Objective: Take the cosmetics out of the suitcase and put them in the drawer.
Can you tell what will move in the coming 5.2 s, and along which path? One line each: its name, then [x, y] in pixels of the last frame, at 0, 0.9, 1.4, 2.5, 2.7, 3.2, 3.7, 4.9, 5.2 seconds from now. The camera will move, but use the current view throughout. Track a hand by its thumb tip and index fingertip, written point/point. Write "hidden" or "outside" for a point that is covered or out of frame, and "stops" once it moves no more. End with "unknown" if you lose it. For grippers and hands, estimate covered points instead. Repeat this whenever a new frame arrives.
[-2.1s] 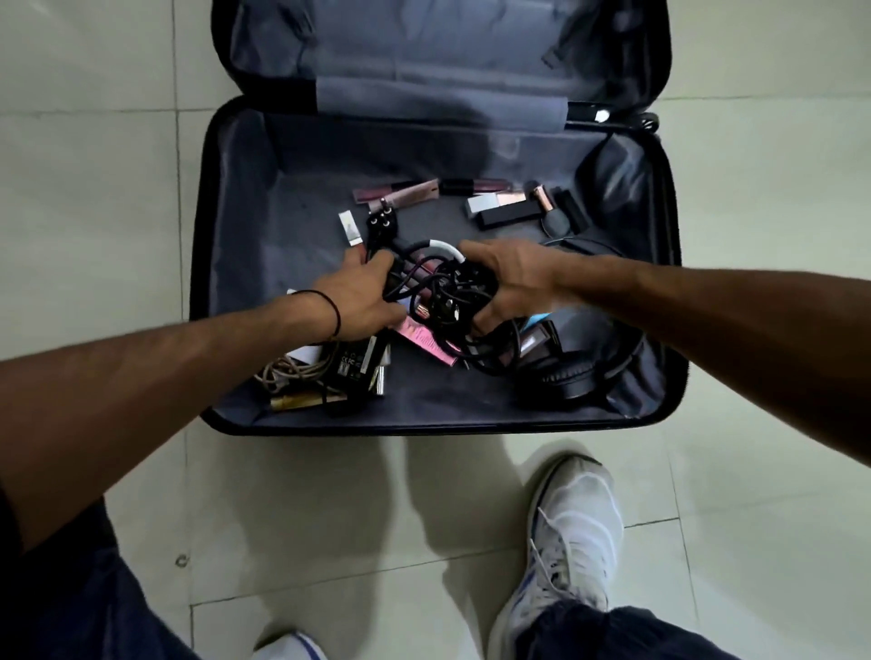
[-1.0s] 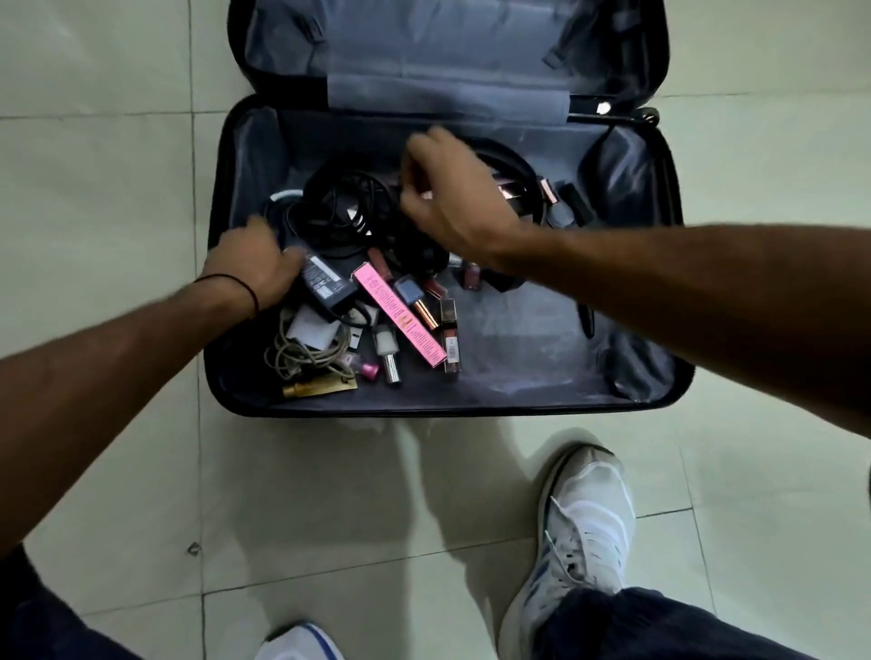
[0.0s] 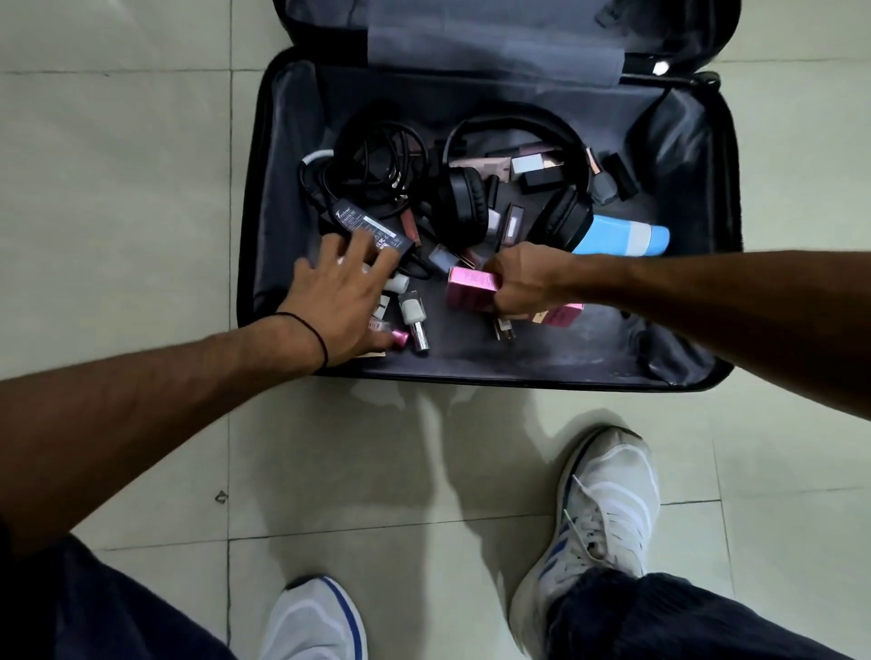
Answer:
long pink box: [514, 295] [512, 282] [555, 283] [689, 289] [656, 294] [618, 308] [565, 335] [558, 304] [600, 271]
white phone charger with cable: [326, 283] [304, 260] stops
small clear bottle with pink cap: [391, 335] [391, 335] [406, 261] [453, 286] [446, 283] [400, 271] [368, 248] [401, 264] [404, 232]
lip gloss with pale gold cap: [504, 325] [504, 325] [504, 325] [676, 277] [653, 288] [597, 316] hidden [545, 320] [571, 278]
white nail polish with silver cap: [415, 321] [415, 321] [415, 321] hidden hidden hidden hidden hidden [425, 243]
small black cosmetic tube: [629, 284] [629, 284] [629, 284] hidden hidden hidden [525, 341] [508, 301] [529, 270]
white tube with blue label: hidden hidden hidden hidden hidden hidden [363, 297] [431, 281] [450, 276]
white cream tube with round logo: [395, 283] [395, 283] [395, 283] [395, 283] [395, 283] [395, 283] [395, 283] [418, 272] [449, 262]
left hand: [392, 341]/[387, 260] [345, 305]/[361, 294] [414, 282]/[398, 273] [458, 307]/[434, 302] [451, 307]/[435, 302] [408, 292]/[401, 294] [371, 265]/[362, 265] [402, 285]/[387, 273] [446, 255]/[440, 250]
right hand: [484, 299]/[501, 299] [497, 296]/[492, 270] [512, 291]/[510, 295] [624, 281]/[641, 273] [610, 286]/[634, 275] [550, 311]/[559, 311] [523, 356]/[527, 333] [499, 312]/[504, 292] [521, 285]/[535, 273]

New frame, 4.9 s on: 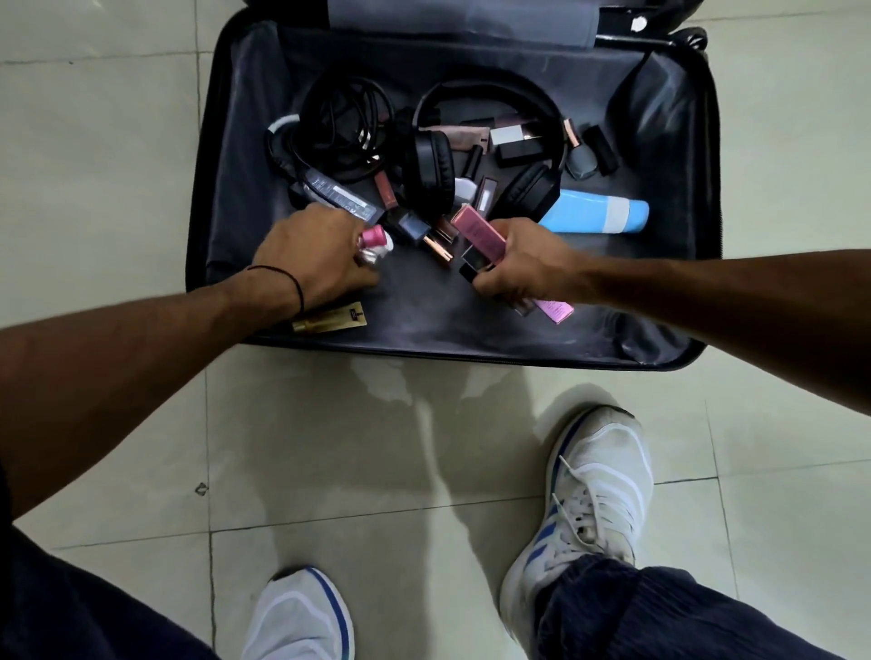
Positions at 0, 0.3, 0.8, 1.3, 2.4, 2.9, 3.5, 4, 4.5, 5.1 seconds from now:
long pink box: [512, 264] [531, 232] [577, 85] hidden hidden hidden hidden hidden hidden hidden
small clear bottle with pink cap: [366, 241] [358, 206] [395, 146] hidden hidden hidden hidden hidden hidden hidden
lip gloss with pale gold cap: [501, 283] [504, 241] [553, 89] hidden hidden hidden hidden hidden hidden hidden
white nail polish with silver cap: hidden [383, 219] [422, 162] hidden hidden hidden hidden hidden hidden hidden
small black cosmetic tube: [472, 271] [481, 239] [781, 171] hidden hidden hidden hidden hidden hidden hidden
white tube with blue label: [400, 259] [419, 252] [482, 165] hidden hidden hidden hidden hidden hidden hidden
white cream tube with round logo: [380, 246] [404, 233] [469, 141] hidden hidden hidden hidden hidden hidden hidden
left hand: [375, 266]/[358, 254] [415, 231]/[410, 226] [462, 149]/[461, 153] unknown
right hand: [476, 290]/[480, 268] [496, 260]/[507, 245] [510, 115]/[539, 98] unknown

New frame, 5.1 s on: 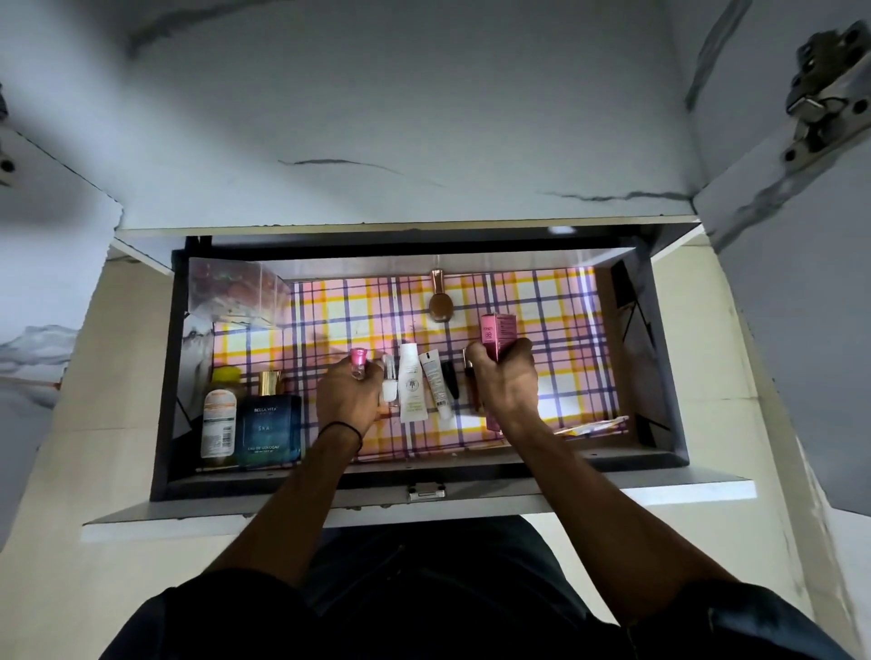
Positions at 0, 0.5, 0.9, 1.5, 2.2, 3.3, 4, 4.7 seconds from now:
long pink box: [498, 365] [461, 338] [402, 337] [330, 385] [317, 399] [313, 392] stops
small clear bottle with pink cap: [359, 366] [333, 349] [313, 358] [241, 379] [261, 377] [394, 353] [469, 385] [419, 351]
lip gloss with pale gold cap: [470, 365] [446, 364] [424, 363] [382, 361] stops
white nail polish with silver cap: [389, 377] [389, 377] [389, 377] hidden hidden hidden [392, 369] [395, 401]
small black cosmetic tube: [450, 380] [450, 380] [450, 380] [450, 380] [450, 380] [450, 380] [450, 380] [433, 376]
white tube with blue label: [437, 384] [437, 384] [437, 384] [437, 384] [437, 384] [437, 384] [437, 384] [416, 397]
white cream tube with round logo: [411, 384] [411, 384] [411, 384] [411, 384] [411, 384] [411, 384] [419, 378] [400, 343]
left hand: [381, 358]/[381, 369] [350, 365]/[356, 369] [322, 361]/[319, 350] [251, 375]/[243, 356] [268, 377]/[257, 355] [378, 347]/[363, 319] [419, 380]/[388, 359] [390, 360]/[391, 326]
right hand: [464, 351]/[488, 347] [464, 300]/[438, 319] [394, 283]/[399, 305] [319, 359]/[328, 345] [321, 367]/[331, 336] [397, 325]/[398, 331] [462, 348]/[472, 346] [413, 324]/[408, 325]

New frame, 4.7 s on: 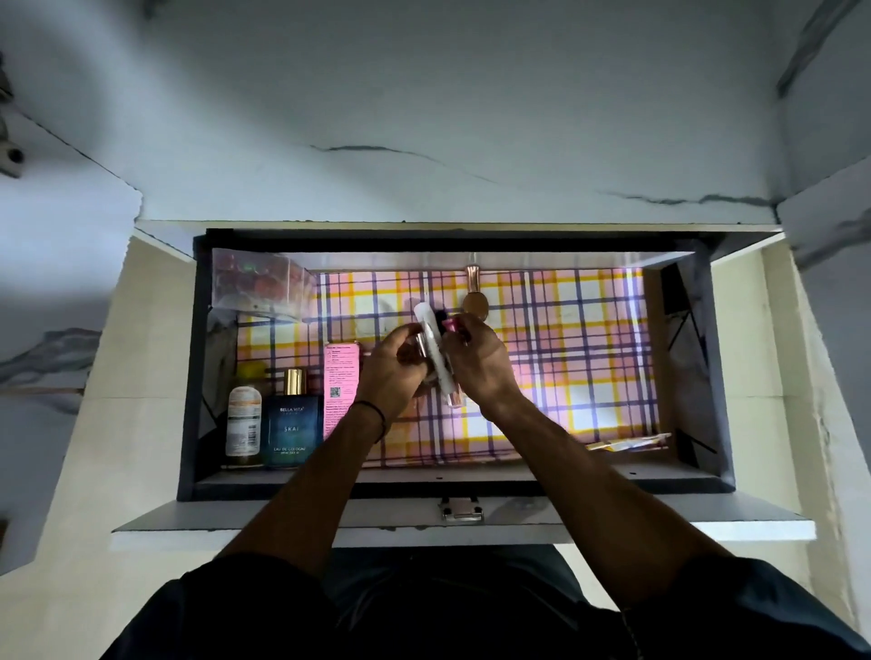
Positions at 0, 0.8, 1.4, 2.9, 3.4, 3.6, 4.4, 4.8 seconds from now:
small clear bottle with pink cap: [453, 357] [493, 407] [469, 372] [523, 377] [528, 376] [539, 370] [548, 348] [538, 342]
lip gloss with pale gold cap: [440, 403] [440, 403] [440, 403] [502, 403] [509, 400] [520, 395] [527, 332] [525, 326]
white nail polish with silver cap: [424, 405] [427, 444] [427, 444] [427, 444] [427, 444] [427, 444] [425, 451] [421, 450]
small black cosmetic tube: [465, 378] [444, 373] [459, 360] hidden hidden hidden hidden hidden
white tube with blue label: [447, 406] [424, 421] [442, 427] [432, 425] [452, 412] [455, 414] stops
white cream tube with round logo: [434, 348] [424, 396] [432, 418] [437, 412] stops
left hand: [422, 365]/[423, 327] [408, 409]/[405, 391] [419, 395]/[428, 361] [417, 409]/[401, 387] [460, 398]/[442, 374] [466, 401]/[451, 359] [436, 457]/[420, 419] [428, 452]/[421, 439]
right hand: [449, 328]/[442, 328] [466, 379]/[471, 387] [450, 371]/[461, 361] [505, 368]/[502, 362] [508, 368]/[508, 364] [519, 362]/[518, 356] [539, 338]/[543, 319] [525, 335]/[543, 334]

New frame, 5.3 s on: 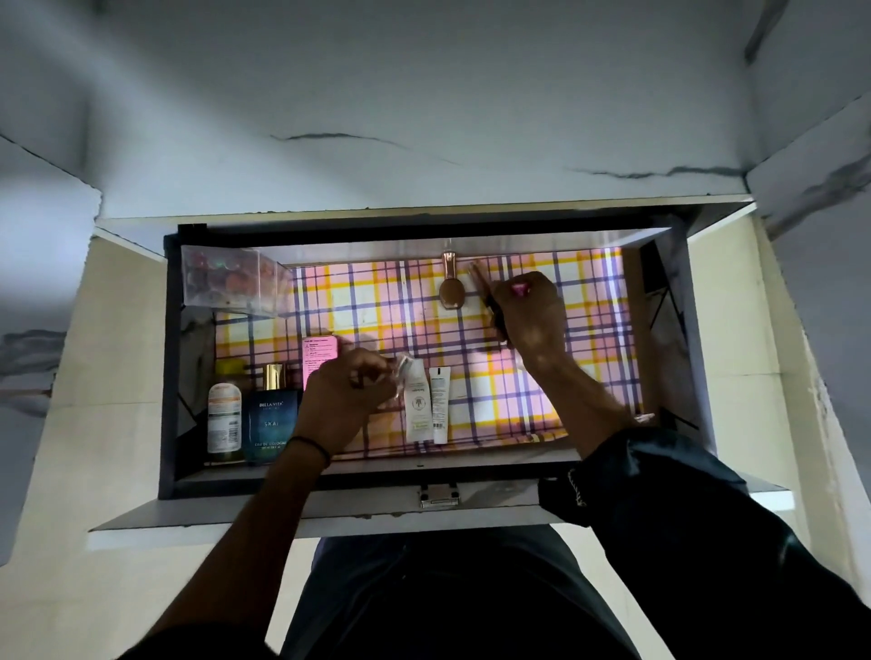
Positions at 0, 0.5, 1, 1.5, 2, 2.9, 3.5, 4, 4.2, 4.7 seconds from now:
small clear bottle with pink cap: [520, 295] [496, 306] [512, 330] [523, 337] [473, 346] [388, 334] [366, 322] [384, 382] [393, 394] [393, 415]
white nail polish with silver cap: [392, 373] [399, 286] [414, 290] [435, 278] stops
small black cosmetic tube: [498, 324] [497, 334] [496, 344] [505, 350] [434, 318] [345, 304] [292, 296] stops
left hand: [393, 381]/[389, 374] [410, 286]/[400, 293] [419, 317]/[408, 287] [436, 308]/[431, 279] [423, 330]/[423, 320] [319, 284]/[320, 279] [377, 322]/[371, 333] [399, 380]/[388, 391] [407, 398]/[391, 400] [401, 411]/[376, 419]
right hand: [496, 281]/[504, 290] [475, 292]/[483, 296] [491, 302]/[491, 305] [499, 306]/[496, 319] [444, 302]/[440, 306] [381, 307]/[386, 312] [369, 287]/[374, 295] [453, 348]/[447, 335] [442, 395]/[437, 357] [436, 403]/[433, 365]

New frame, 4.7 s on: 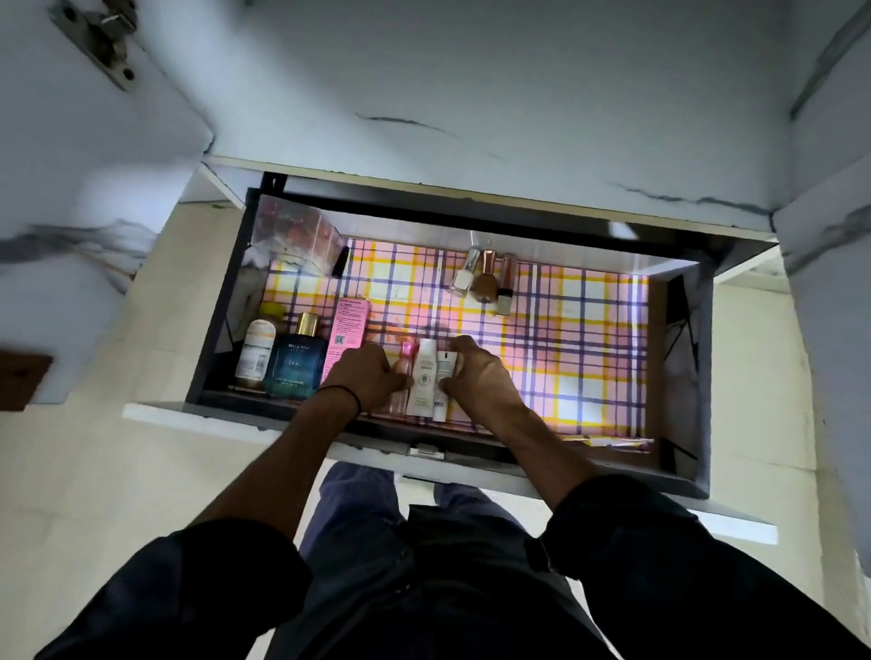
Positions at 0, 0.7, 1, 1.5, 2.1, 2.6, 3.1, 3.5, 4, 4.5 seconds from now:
small clear bottle with pink cap: [403, 373] [263, 560] hidden hidden hidden hidden hidden hidden hidden hidden
left hand: [411, 378]/[387, 382] outside outside outside outside outside outside outside outside outside
right hand: [444, 378]/[449, 345] [75, 642]/[60, 641] outside outside outside outside outside outside outside outside

